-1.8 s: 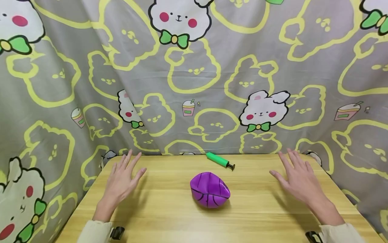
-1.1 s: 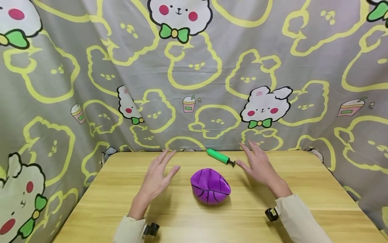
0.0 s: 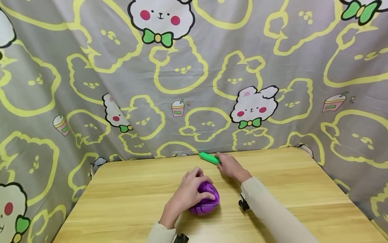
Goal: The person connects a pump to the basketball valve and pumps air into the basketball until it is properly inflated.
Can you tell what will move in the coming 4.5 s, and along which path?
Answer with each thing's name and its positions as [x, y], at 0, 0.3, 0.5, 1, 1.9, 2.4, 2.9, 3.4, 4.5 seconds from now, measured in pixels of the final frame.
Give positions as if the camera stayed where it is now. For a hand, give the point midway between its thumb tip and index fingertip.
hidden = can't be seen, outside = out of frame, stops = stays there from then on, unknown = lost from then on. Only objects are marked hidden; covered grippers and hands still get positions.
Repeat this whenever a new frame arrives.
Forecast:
purple mini basketball: [202, 199] [195, 203] [193, 206] [189, 206] [188, 202] [188, 203] [186, 204] [186, 205] [189, 206]
green hand pump with black plunger: [212, 159] [215, 159] [220, 157] [233, 160] [237, 171] [231, 178] [233, 185] [231, 187] [230, 188]
left hand: [214, 193] [207, 194] [206, 195] [201, 190] [200, 192] [199, 191] [197, 191] [197, 192] [203, 196]
right hand: [217, 162] [220, 161] [225, 159] [237, 163] [241, 175] [233, 179] [235, 188] [233, 190] [231, 191]

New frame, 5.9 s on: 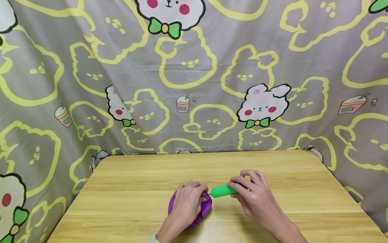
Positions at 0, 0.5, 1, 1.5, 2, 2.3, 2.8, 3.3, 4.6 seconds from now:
purple mini basketball: [190, 207] [190, 207] [190, 207] [178, 199] [168, 194] [167, 194] [165, 197] stops
green hand pump with black plunger: [229, 190] [228, 191] [225, 192] [217, 189] [204, 187] [201, 187] [202, 191] [197, 185] [199, 189]
left hand: [207, 197] [206, 198] [207, 199] [194, 189] [196, 186] [211, 190] [215, 193] [209, 186] [214, 192]
right hand: [230, 191] [227, 191] [223, 193] [221, 189] [216, 196] [215, 197] [221, 198] [244, 194] [225, 196]

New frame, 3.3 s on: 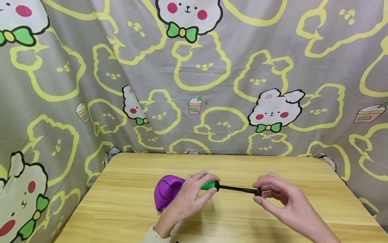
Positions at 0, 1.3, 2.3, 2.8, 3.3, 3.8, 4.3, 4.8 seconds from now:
left hand: [219, 187] [225, 193] [219, 187] [217, 186] [218, 189] [223, 194] [224, 195] [218, 189]
right hand: [255, 196] [236, 197] [248, 195] [258, 190] [246, 195] [233, 199] [233, 199] [246, 195]

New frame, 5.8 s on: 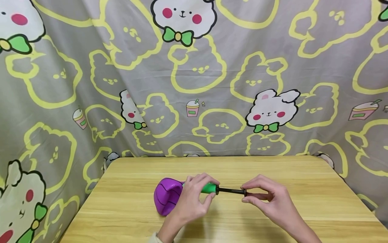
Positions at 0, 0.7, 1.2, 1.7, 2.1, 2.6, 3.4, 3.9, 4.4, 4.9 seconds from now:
left hand: [218, 192] [224, 197] [223, 195] [214, 189] [212, 187] [219, 192] [224, 197] [223, 196] [215, 189] [213, 188]
right hand: [244, 197] [232, 199] [235, 200] [249, 194] [253, 193] [245, 197] [231, 200] [232, 200] [246, 195] [254, 192]

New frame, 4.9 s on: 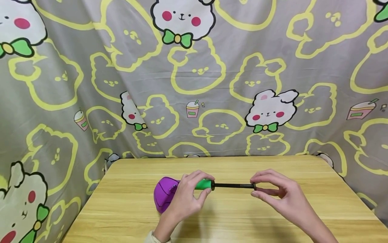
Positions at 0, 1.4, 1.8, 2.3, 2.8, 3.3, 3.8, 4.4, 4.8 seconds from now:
green hand pump with black plunger: [202, 184] [212, 193] [211, 193] [207, 188] [205, 186] [207, 189] [210, 192] stops
left hand: [213, 187] [225, 196] [224, 196] [219, 191] [217, 188] [219, 191] [224, 195] stops
right hand: [254, 191] [231, 199] [234, 199] [249, 195] [257, 192] [248, 195] [238, 198] [232, 200] [233, 201]

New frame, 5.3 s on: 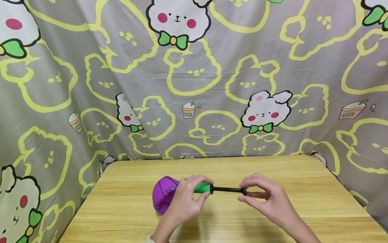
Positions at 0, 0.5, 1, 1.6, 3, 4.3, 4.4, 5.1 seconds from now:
green hand pump with black plunger: [201, 188] [199, 186] [204, 188] [209, 195] [202, 188] [206, 192] stops
left hand: [212, 191] [211, 188] [215, 192] [222, 198] [213, 191] [219, 196] stops
right hand: [242, 196] [249, 192] [242, 195] [231, 201] [245, 194] [230, 197] stops

